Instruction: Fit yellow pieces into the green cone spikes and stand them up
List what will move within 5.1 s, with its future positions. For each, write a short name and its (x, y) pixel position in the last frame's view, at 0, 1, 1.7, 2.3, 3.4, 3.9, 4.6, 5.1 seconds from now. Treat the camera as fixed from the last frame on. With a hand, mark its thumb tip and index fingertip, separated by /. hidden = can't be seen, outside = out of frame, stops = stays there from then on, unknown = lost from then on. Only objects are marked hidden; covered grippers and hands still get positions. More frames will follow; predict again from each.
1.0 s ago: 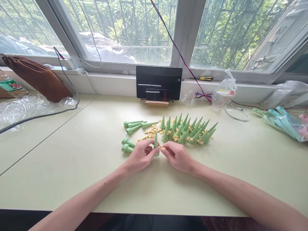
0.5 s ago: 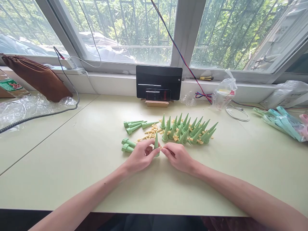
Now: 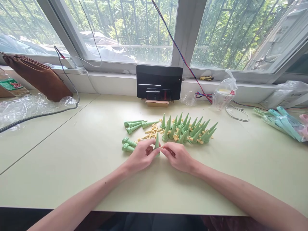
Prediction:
right hand: (163, 150)/(163, 154) (163, 148)/(162, 150) (163, 147)/(164, 153) (163, 149)/(161, 151) (164, 148)/(165, 154) (165, 147)/(171, 155) (165, 147)/(165, 151) (165, 146)/(170, 155)

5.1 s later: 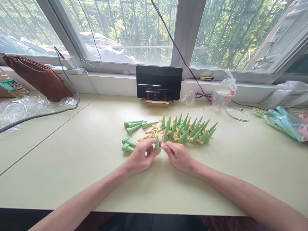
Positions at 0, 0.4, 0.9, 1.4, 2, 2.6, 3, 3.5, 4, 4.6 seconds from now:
green cone spike: (157, 144) (156, 142) (156, 145) (156, 144) (156, 146) (157, 147) (157, 147) (156, 142) (158, 144) (164, 143)
left hand: (159, 150)/(161, 147) (160, 148)/(161, 145) (160, 150)/(160, 151) (161, 150)/(160, 150) (160, 150)/(160, 151) (160, 151)/(160, 152) (160, 150)/(160, 151) (160, 147)/(160, 148) (156, 146)/(160, 142) (156, 145)/(159, 143)
right hand: (165, 147)/(169, 155) (164, 148)/(163, 151) (164, 149)/(166, 155) (163, 148)/(165, 153) (164, 149)/(167, 155) (165, 148)/(169, 156) (165, 147)/(169, 156) (163, 153)/(172, 161) (162, 158)/(159, 163) (161, 158)/(160, 161)

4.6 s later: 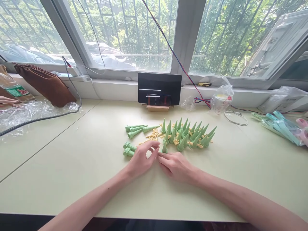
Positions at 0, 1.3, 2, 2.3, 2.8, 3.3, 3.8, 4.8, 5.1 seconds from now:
green cone spike: (165, 147) (171, 145) stops
green cone spike: (131, 147) (131, 147) (136, 146) (136, 146) (141, 137) (143, 160) (143, 147) (149, 143) (154, 143)
green cone spike: (130, 153) (130, 153) (130, 153) (130, 153) (130, 153) (140, 156) (137, 151) (133, 142) (133, 142)
left hand: (157, 149)/(160, 147) (140, 145)/(138, 145) (138, 146)/(137, 147) (139, 146)/(137, 147) (142, 141)/(139, 143) (145, 163)/(138, 162) (147, 146)/(142, 149) (152, 144)/(149, 144) (157, 148)/(156, 147)
right hand: (162, 162)/(161, 166) (165, 157)/(164, 161) (166, 158)/(167, 164) (166, 157)/(167, 164) (165, 161)/(165, 166) (164, 160)/(164, 166) (163, 160)/(161, 164) (162, 159)/(156, 160) (164, 157)/(157, 155)

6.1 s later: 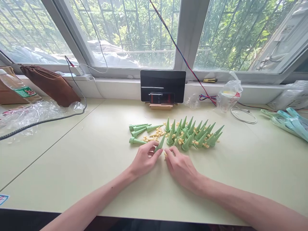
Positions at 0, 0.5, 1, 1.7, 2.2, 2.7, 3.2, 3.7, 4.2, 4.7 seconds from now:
green cone spike: (160, 145) (164, 148) (166, 153) (163, 148) (163, 148) (163, 147) (162, 143) (162, 144) (162, 145) (162, 147)
left hand: (162, 150)/(162, 150) (163, 154)/(163, 154) (164, 158)/(166, 155) (165, 155)/(167, 155) (165, 155)/(169, 155) (165, 156)/(169, 152) (165, 153)/(166, 152) (166, 153)/(167, 151) (166, 156)/(165, 153) (166, 158)/(162, 155)
right hand: (169, 157)/(166, 155) (168, 156)/(169, 161) (169, 160)/(165, 160) (166, 158)/(168, 165) (168, 158)/(165, 164) (170, 157)/(164, 159) (171, 155)/(167, 153) (172, 154)/(168, 152) (172, 154)/(168, 154) (171, 154)/(169, 156)

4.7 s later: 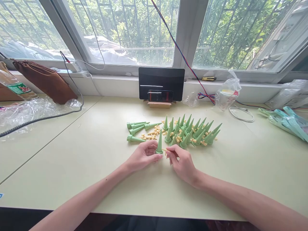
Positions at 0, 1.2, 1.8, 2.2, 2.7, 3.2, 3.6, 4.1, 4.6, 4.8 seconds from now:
green cone spike: (160, 145) (160, 144) (162, 148) (162, 150) (161, 145) (162, 148) (162, 155) (160, 151) (159, 153) (159, 153)
left hand: (164, 156)/(159, 153) (163, 152)/(162, 150) (163, 157)/(162, 152) (162, 153)/(167, 148) (162, 151)/(162, 150) (162, 156)/(162, 152) (159, 152)/(166, 150) (159, 145)/(161, 142) (160, 149)/(162, 145) (161, 151)/(163, 143)
right hand: (169, 151)/(166, 154) (167, 151)/(166, 152) (169, 152)/(171, 163) (169, 151)/(171, 161) (166, 152)/(170, 159) (167, 154)/(173, 161) (167, 154)/(171, 163) (167, 152)/(174, 161) (167, 154)/(172, 163) (167, 154)/(171, 163)

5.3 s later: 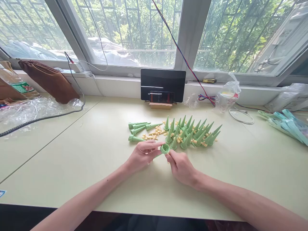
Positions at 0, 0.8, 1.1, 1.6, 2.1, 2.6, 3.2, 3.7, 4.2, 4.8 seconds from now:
green cone spike: (165, 150) (162, 150) (159, 155) (160, 153) (161, 151) (163, 149) (160, 153) (160, 158) (161, 155) (166, 148)
left hand: (161, 151)/(166, 144) (160, 145)/(157, 149) (163, 150)/(155, 152) (162, 154)/(155, 155) (160, 159)/(157, 159) (159, 149)/(159, 150) (161, 148)/(156, 163) (161, 153)/(159, 160) (161, 154)/(161, 157) (161, 150)/(164, 150)

